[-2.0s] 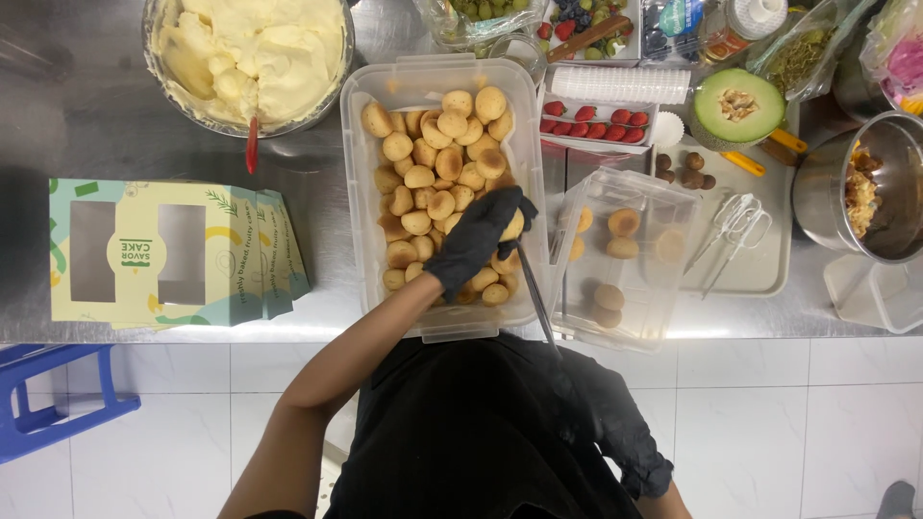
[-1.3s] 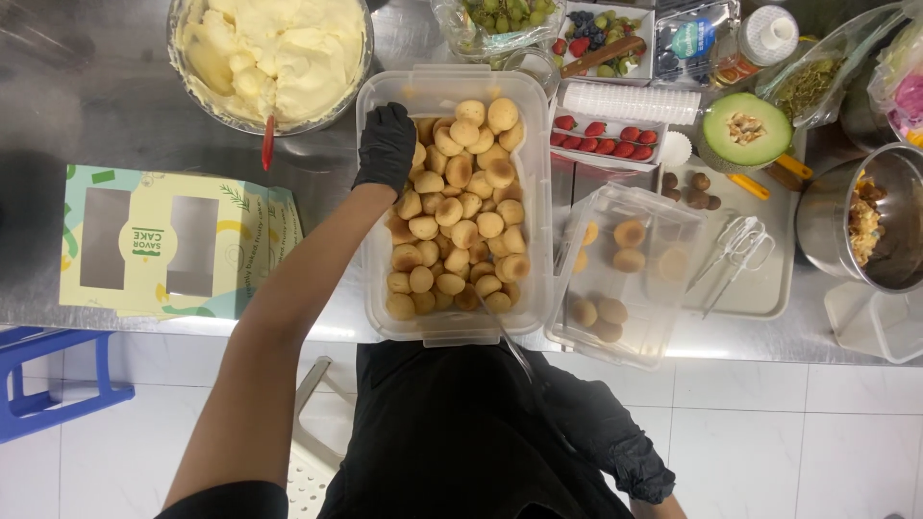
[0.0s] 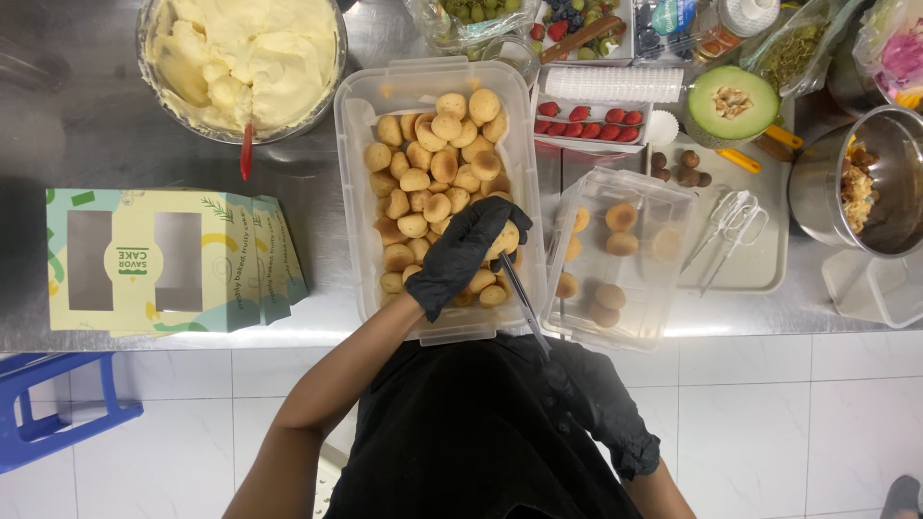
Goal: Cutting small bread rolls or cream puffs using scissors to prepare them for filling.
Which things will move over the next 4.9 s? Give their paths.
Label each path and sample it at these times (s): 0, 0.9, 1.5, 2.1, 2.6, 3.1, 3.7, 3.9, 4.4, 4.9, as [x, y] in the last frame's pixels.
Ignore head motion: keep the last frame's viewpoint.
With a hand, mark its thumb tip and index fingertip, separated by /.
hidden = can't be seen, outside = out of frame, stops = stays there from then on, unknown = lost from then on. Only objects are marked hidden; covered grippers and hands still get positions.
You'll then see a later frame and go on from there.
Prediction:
metal scissors: [529, 314] [522, 316] [530, 305] [532, 309] [511, 346] [524, 339] [528, 329] [525, 324] [536, 302] [523, 310]
round golden cream puff: [502, 239] [593, 238] [593, 238] [593, 238] [593, 238] hidden hidden hidden hidden hidden
round golden cream puff: hidden hidden [487, 206] [508, 230] [604, 245] stops
round golden cream puff: hidden hidden hidden hidden hidden hidden hidden hidden [481, 188] [481, 220]
left hand: [503, 211]/[523, 229] [445, 155]/[421, 114] [464, 173]/[515, 180] [504, 224]/[526, 216] [579, 215]/[582, 186] [480, 190]/[472, 157] [479, 150]/[486, 128] [479, 145]/[480, 135] [482, 183]/[490, 186] [476, 185]/[491, 209]
right hand: [550, 375]/[538, 345] [548, 383]/[542, 357] [559, 376]/[545, 345] [549, 374]/[543, 343] [548, 388]/[536, 369] [547, 384]/[535, 354] [542, 377]/[534, 346] [541, 376]/[533, 348] [565, 373]/[556, 346] [562, 374]/[557, 350]

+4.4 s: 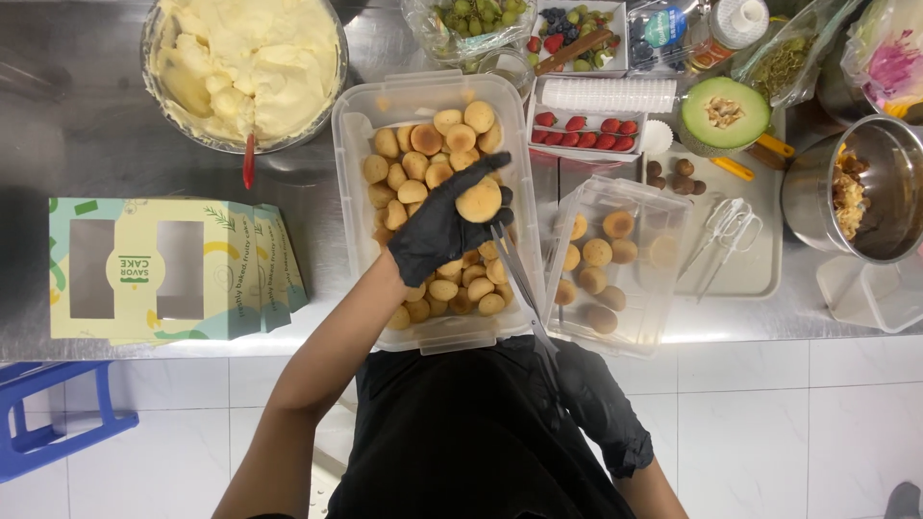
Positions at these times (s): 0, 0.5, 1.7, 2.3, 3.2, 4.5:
metal scissors: [532, 310] [519, 318] [517, 354] [508, 331] [512, 324] [506, 351]
round golden cream puff: [477, 199] [478, 230] [591, 251] [586, 269] stops
round golden cream puff: hidden hidden hidden [425, 164] [486, 243] [595, 220]
left hand: [478, 194]/[486, 196] [472, 196]/[487, 219] [587, 256]/[591, 199] [442, 183]/[422, 153] [490, 204]/[501, 241] [438, 253]/[427, 228]
right hand: [561, 381]/[552, 354] [558, 382]/[553, 358] [549, 399]/[536, 366] [520, 380]/[513, 346] [534, 381]/[529, 354] [533, 394]/[525, 388]

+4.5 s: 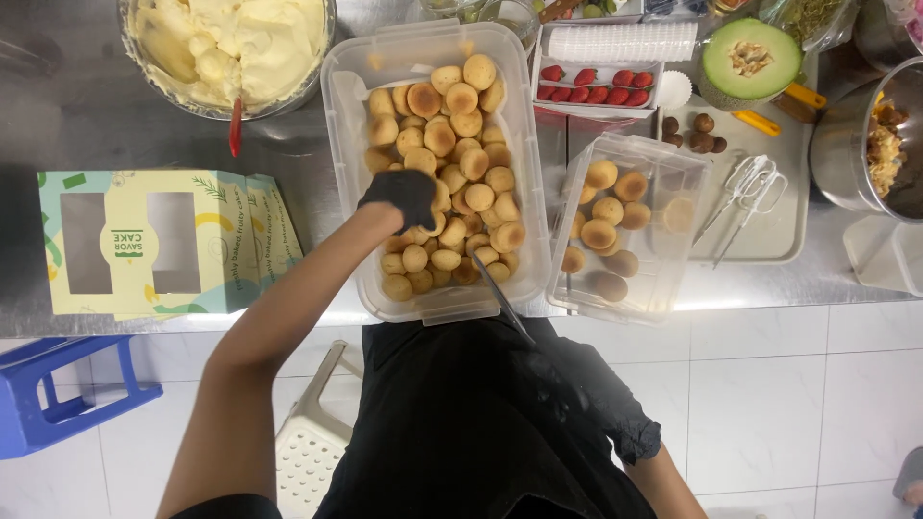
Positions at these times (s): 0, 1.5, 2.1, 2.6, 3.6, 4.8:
metal scissors: [513, 320] [511, 305] [502, 305] [538, 300] [511, 325] [540, 284]
round golden cream puff: [431, 221] [445, 217] [466, 227] [496, 227] [589, 199] [589, 199]
left hand: [442, 220]/[430, 195] [434, 164]/[458, 187] [462, 189]/[478, 229] [502, 234]/[512, 209] [420, 181]/[405, 145] [466, 154]/[476, 140]
right hand: [542, 363]/[533, 357] [542, 356]/[519, 327] [532, 356]/[523, 317] [559, 355]/[548, 326] [536, 355]/[533, 329] [555, 329]/[546, 301]

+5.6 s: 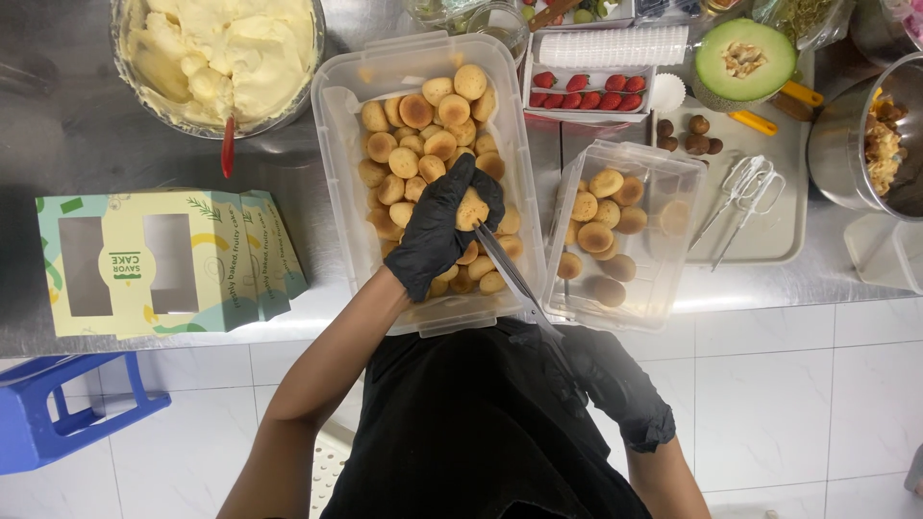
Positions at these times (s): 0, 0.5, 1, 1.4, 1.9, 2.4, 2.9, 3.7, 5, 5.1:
metal scissors: [529, 303] [526, 312] [517, 329] [517, 339] [519, 337] [527, 331] [520, 304] [518, 305] [534, 332] [531, 331]
round golden cream puff: [470, 211] [484, 237] [455, 233] [635, 234] stops
round golden cream puff: hidden hidden hidden hidden hidden [466, 166] [464, 207] [477, 214] [613, 190] [613, 190]
left hand: [465, 162]/[482, 188] [486, 202]/[499, 232] [454, 202]/[473, 212] [565, 224]/[573, 178] [458, 181]/[466, 146] [472, 180]/[464, 161] [452, 175]/[483, 169] [475, 217]/[492, 196] [518, 144]/[523, 128] [491, 167]/[493, 150]
right hand: [574, 355]/[556, 331] [560, 365]/[545, 337] [547, 368]/[533, 335] [541, 365]/[538, 350] [541, 363]/[538, 341] [542, 362]/[532, 329] [569, 368]/[538, 338] [542, 362]/[526, 332] [559, 370]/[551, 337] [556, 366]/[548, 329]

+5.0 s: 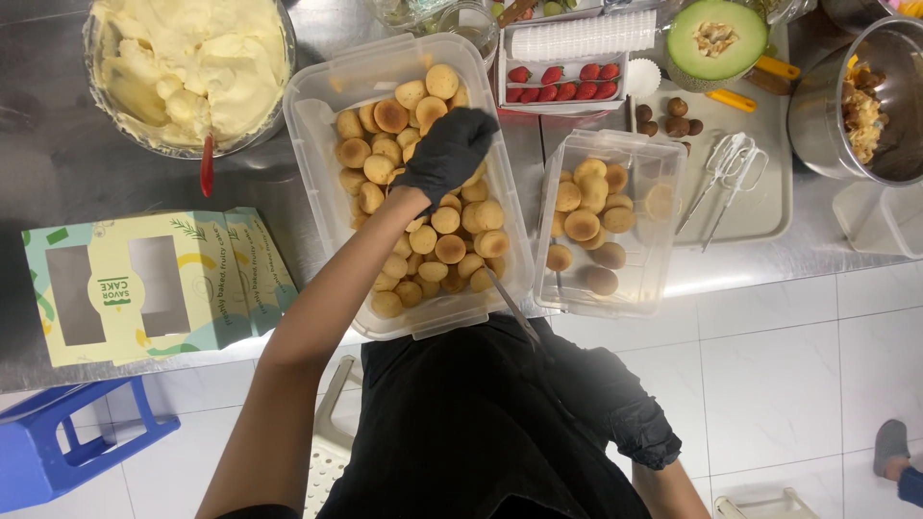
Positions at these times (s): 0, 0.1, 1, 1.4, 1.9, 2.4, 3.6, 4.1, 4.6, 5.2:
metal scissors: [525, 326] [522, 325] [523, 291] [507, 297] [499, 302] [509, 298] [552, 327] [524, 298] [509, 308] [522, 302]
round golden cream puff: hidden hidden [440, 195] [439, 207] [450, 211] [455, 215] [614, 188] stops
round golden cream puff: hidden hidden hidden hidden hidden hidden hidden [445, 216] [455, 228] [476, 222]
left hand: [496, 140]/[499, 125] [473, 166]/[474, 149] [436, 170]/[472, 172] [447, 180]/[467, 188] [454, 199]/[468, 195] [458, 196]/[475, 185] [515, 238]/[523, 215] [452, 205]/[474, 205] [455, 188]/[473, 211] [477, 225]/[494, 214]
right hand: [552, 362]/[542, 330] [549, 359]/[539, 322] [554, 350]/[547, 315] [543, 356]/[520, 323] [509, 355]/[501, 318] [526, 355]/[516, 316] [570, 376]/[566, 351] [564, 372]/[544, 332] [544, 366]/[530, 334] [547, 358]/[533, 322]

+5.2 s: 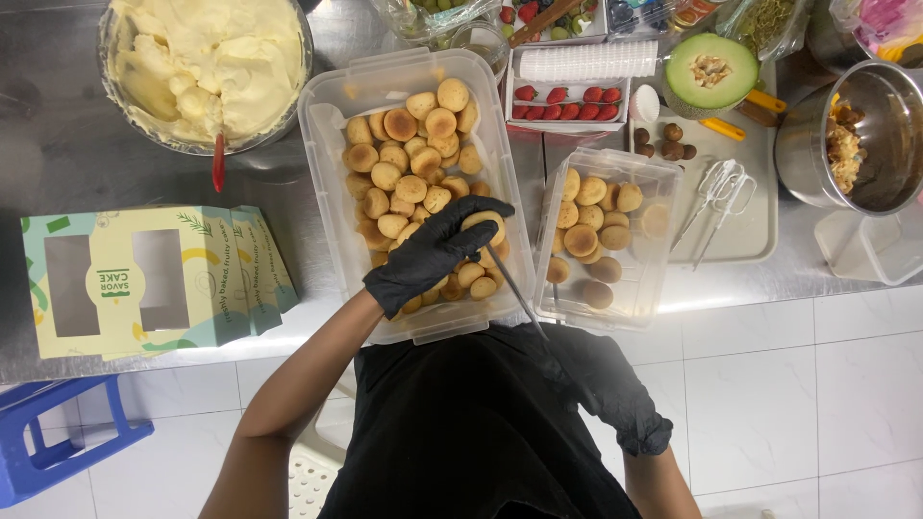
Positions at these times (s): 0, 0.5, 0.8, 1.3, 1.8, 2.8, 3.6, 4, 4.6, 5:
metal scissors: [526, 307] [537, 297] [591, 281] [573, 273] [545, 290] [501, 315] [503, 310] [499, 312] [521, 314] [507, 329]
round golden cream puff: [485, 228] [486, 207] [560, 194] [590, 189] [590, 189] [590, 189] [590, 189] [590, 189] [590, 189] hidden
round golden cream puff: hidden hidden hidden hidden hidden [437, 233] [444, 222] [453, 229] [469, 226] [577, 208]
left hand: [488, 229]/[504, 220] [494, 223]/[501, 194] [552, 199]/[551, 166] [486, 257]/[481, 241] [462, 287]/[449, 268] [421, 216]/[453, 211] [428, 189]/[456, 206] [440, 200]/[467, 212] [474, 222]/[483, 203] [532, 157]/[518, 118]
right hand: [550, 363]/[536, 327] [555, 361]/[545, 325] [585, 351]/[570, 327] [573, 320]/[555, 304] [546, 340]/[530, 311] [538, 369]/[522, 335] [544, 371]/[533, 339] [526, 368]/[511, 338] [543, 370]/[533, 333] [532, 364]/[521, 325]

